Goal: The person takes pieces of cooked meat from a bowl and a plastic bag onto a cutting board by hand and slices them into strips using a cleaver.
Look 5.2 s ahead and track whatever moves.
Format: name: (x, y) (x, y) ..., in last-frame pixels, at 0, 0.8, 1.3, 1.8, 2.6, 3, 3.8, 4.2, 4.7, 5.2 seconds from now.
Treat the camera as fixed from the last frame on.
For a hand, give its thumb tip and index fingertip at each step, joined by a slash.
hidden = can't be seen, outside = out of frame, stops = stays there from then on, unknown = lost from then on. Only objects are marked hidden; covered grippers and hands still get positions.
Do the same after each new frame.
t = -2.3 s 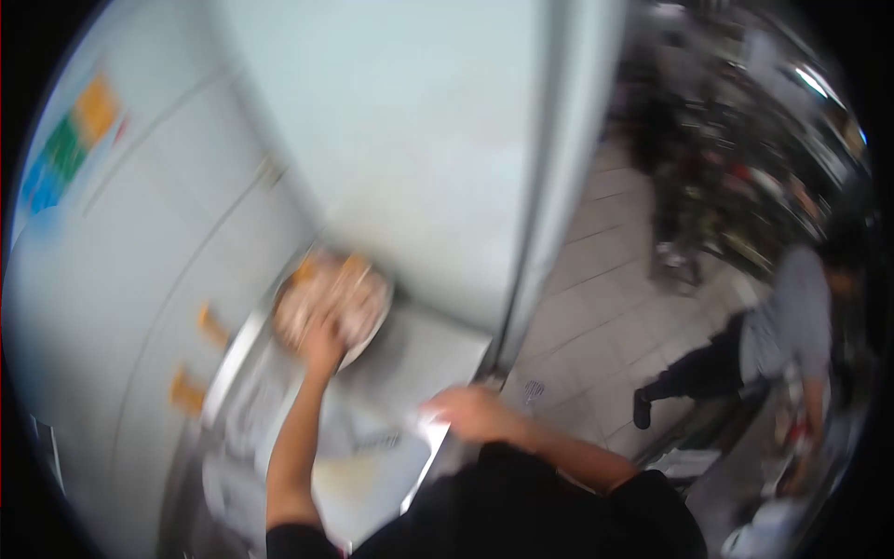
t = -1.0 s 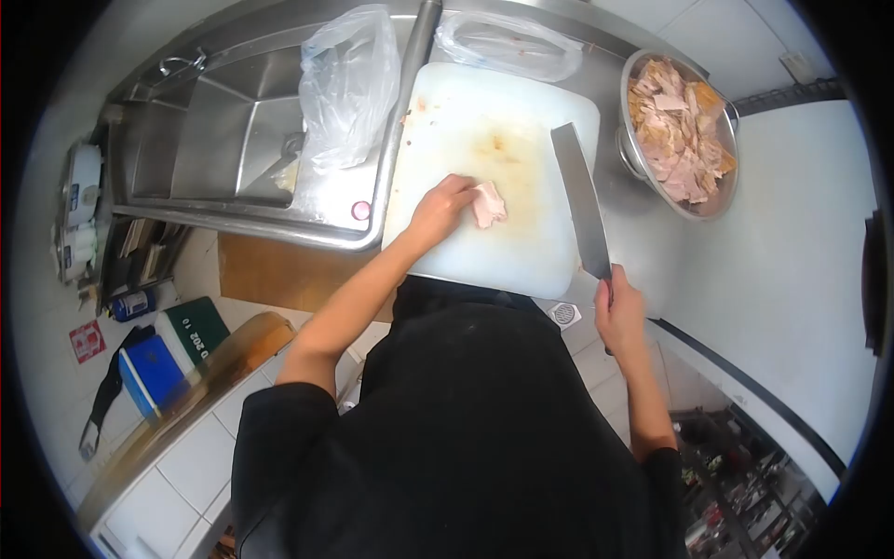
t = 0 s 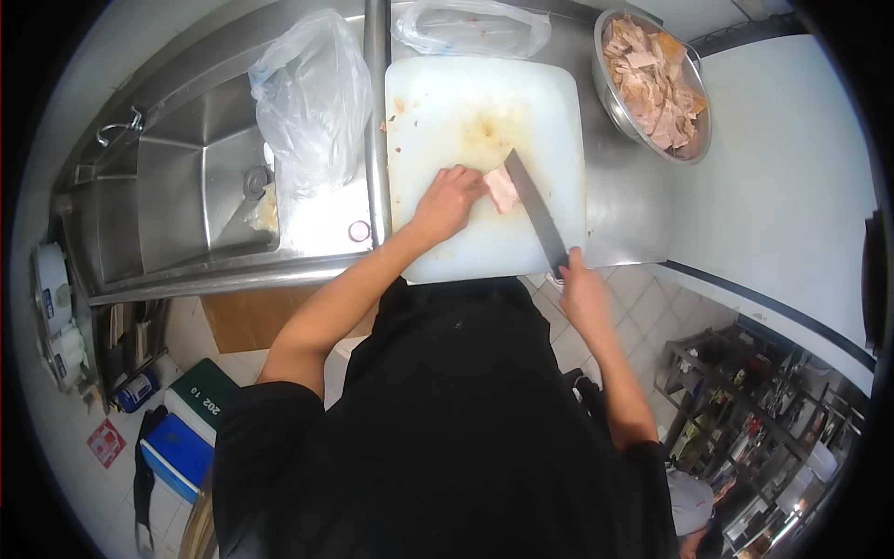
steel cleaver: (538, 212) (544, 203) (521, 212) (510, 216) (524, 226) (537, 211) (554, 205) (553, 214) (551, 153) (509, 176)
large pink meat slice: hidden hidden hidden hidden hidden hidden (671, 138) (549, 116) (474, 174) (474, 174)
left hand: (465, 201)/(486, 189) (463, 205)/(488, 189) (454, 212)/(480, 194) (392, 201)/(411, 181) (504, 122)/(524, 103) (623, 66)/(644, 63) (679, 144)/(684, 137) (545, 144)/(561, 134) (429, 164)/(444, 148) (433, 158)/(448, 149)
right hand: (565, 271)/(571, 256) (564, 275)/(575, 263) (552, 268)/(561, 255) (526, 277)/(538, 265) (579, 285)/(569, 267) (582, 276)/(572, 247) (575, 263)/(574, 245) (582, 262)/(581, 245) (550, 234)/(558, 219) (541, 237)/(548, 223)

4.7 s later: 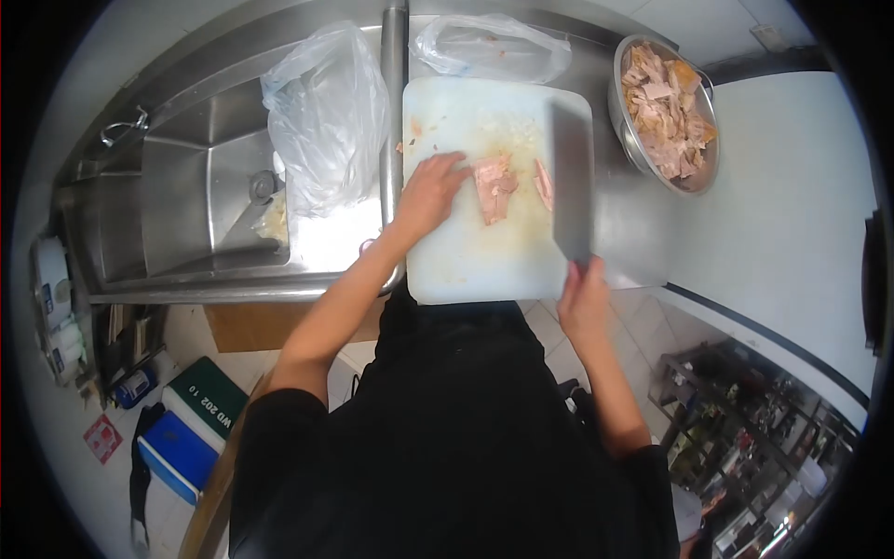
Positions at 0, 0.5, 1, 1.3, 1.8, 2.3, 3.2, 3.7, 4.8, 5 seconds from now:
steel cleaver: (571, 186) (528, 203) (548, 192) (525, 212) (531, 211) (531, 213) (546, 290) (511, 236) (599, 213) (601, 225)
small pink meat scrap: hidden hidden (450, 109) (450, 109) (450, 109) (450, 109) (450, 109) (450, 109) (463, 118) (510, 128)
left hand: (451, 187)/(467, 172) (454, 180)/(470, 172) (447, 198)/(463, 189) (438, 180)/(451, 169) (404, 172)/(414, 158) (387, 199)/(399, 183) (454, 226)/(481, 210) (412, 235)/(434, 215) (462, 113)/(467, 106) (463, 118)/(457, 120)
right hand: (565, 265)/(573, 250) (556, 264)/(563, 252) (557, 272)/(568, 257) (551, 269)/(559, 255) (555, 283)/(565, 266) (547, 294)/(558, 281) (570, 341)/(578, 331) (540, 294)/(550, 280) (613, 269)/(619, 258) (617, 281)/(621, 271)

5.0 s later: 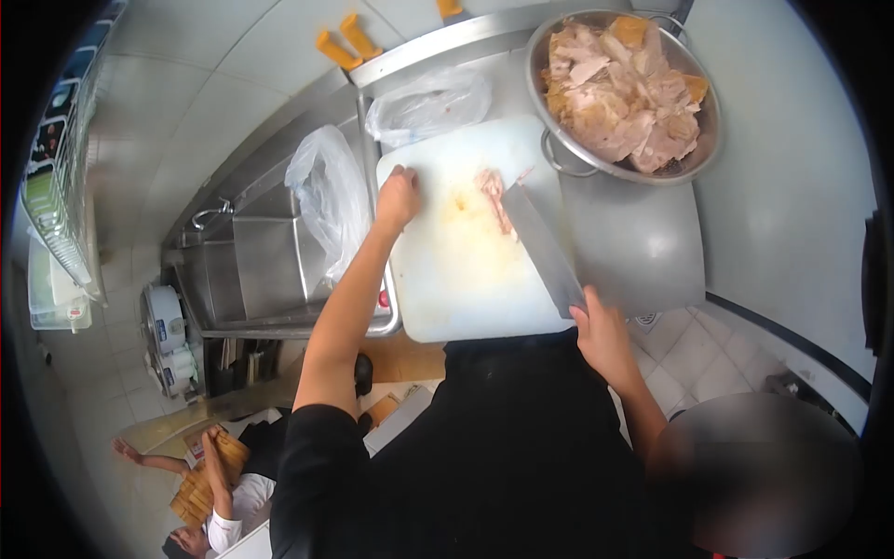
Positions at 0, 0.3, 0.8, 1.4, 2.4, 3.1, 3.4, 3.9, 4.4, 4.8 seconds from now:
steel cleaver: (543, 250) (575, 245) (524, 294) (535, 254) (540, 286) (513, 285) (516, 285) (501, 284) (493, 277) (490, 269)
small pink meat scrap: (436, 182) (496, 180) hidden hidden hidden hidden hidden hidden hidden hidden
golden-brown meat slice: hidden hidden hidden (467, 245) (469, 280) stops
left hand: (414, 181)/(413, 183) (487, 196)/(491, 191) (626, 147)/(637, 129) (471, 258)/(468, 249) (454, 298)/(455, 284) (450, 297)/(452, 282) stops
right hand: (573, 311)/(583, 298) (603, 308)/(614, 297) (561, 329)/(562, 316) (570, 296)/(572, 277) (577, 336)/(580, 327) (549, 336)/(550, 323) (547, 341)/(552, 331) (534, 332)/(535, 321) (528, 326)/(530, 312) (522, 322)/(525, 307)

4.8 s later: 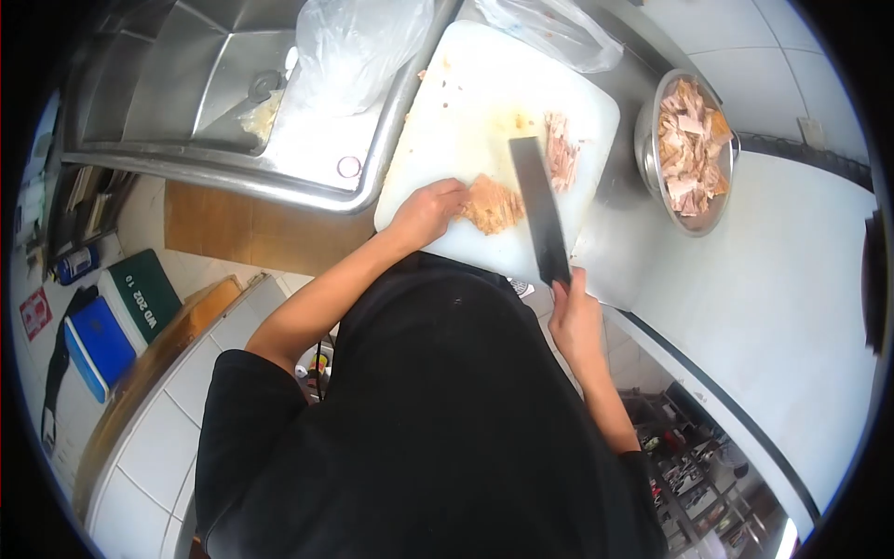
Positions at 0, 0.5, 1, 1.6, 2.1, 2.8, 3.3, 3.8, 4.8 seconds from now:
steel cleaver: (541, 212) (511, 218) (525, 215) (502, 223) (502, 226) (521, 221) (498, 241) (496, 238) (532, 220)
left hand: (458, 206)/(469, 195) (453, 206)/(464, 202) (447, 210)/(460, 209) (449, 211)/(460, 209) (434, 218)/(440, 214) (389, 204)/(395, 200) (394, 202)/(395, 193) (379, 193)/(385, 184) (606, 81)/(629, 80)
right hand: (552, 282)/(564, 269) (536, 276)/(543, 265) (551, 283)/(562, 265) (534, 282)/(541, 275) (538, 288)/(543, 278) (548, 290)/(559, 281) (536, 294)/(543, 288) (534, 289)/(542, 284) (552, 295)/(553, 272)

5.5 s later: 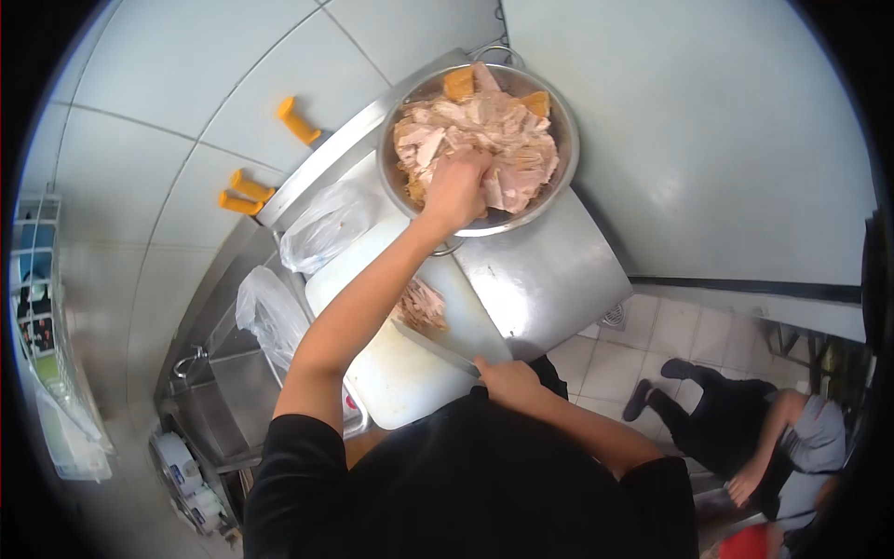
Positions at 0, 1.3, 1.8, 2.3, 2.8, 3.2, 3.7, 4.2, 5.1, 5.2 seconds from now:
steel cleaver: (434, 348) (419, 363) (416, 360) (412, 364) (411, 369) (424, 366) (416, 355) (410, 347) (410, 334) (387, 336)
narrow pinkish-brown meat piece: hidden (366, 385) (366, 385) (366, 385) (366, 385) (382, 360) hidden hidden hidden hidden
left hand: (479, 190)/(486, 175) (394, 372)/(388, 364) (371, 379)/(366, 372) (356, 386)/(350, 379) (348, 391)/(342, 385) (317, 385)/(314, 377) (455, 205)/(469, 186) (501, 176)/(517, 171) (374, 380)/(363, 361) (378, 370)/(371, 356)
right hand: (484, 382)/(486, 368) (461, 386)/(458, 377) (457, 380)/(452, 369) (454, 388)/(451, 377) (450, 389)/(449, 377) (468, 370)/(465, 361) (470, 382)/(463, 371) (463, 373)/(459, 365) (457, 367)/(455, 351) (439, 377)/(434, 362)

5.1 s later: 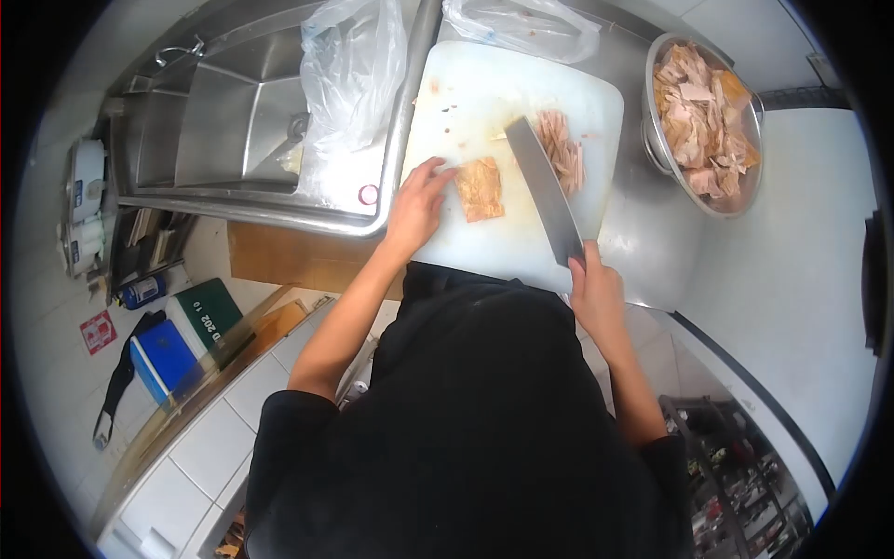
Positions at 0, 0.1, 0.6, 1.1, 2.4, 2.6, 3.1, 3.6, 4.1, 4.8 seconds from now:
steel cleaver: (546, 193) (537, 177) (508, 206) (517, 209) (507, 199) (494, 214) (487, 207) (496, 211) (556, 179) (540, 217)
rectangular browned meat slice: (479, 189) (479, 189) (479, 189) (479, 189) (479, 189) (479, 189) (479, 189) (479, 189) (555, 150) hidden
left hand: (438, 199)/(454, 171) (450, 191)/(464, 173) (458, 200)/(464, 186) (446, 201)/(455, 188) (399, 201)/(408, 190) (389, 195)/(399, 184) (385, 182)/(397, 170) (373, 189)/(384, 177) (405, 126)/(422, 113) (685, 125)/(689, 114)
right hand: (572, 266)/(581, 249) (563, 264)/(571, 247) (537, 270)/(546, 259) (548, 271)/(555, 259) (533, 275)/(541, 264) (527, 270)/(536, 261) (522, 268)/(531, 257) (523, 281)/(533, 272) (579, 246)/(586, 239) (560, 289)/(567, 265)

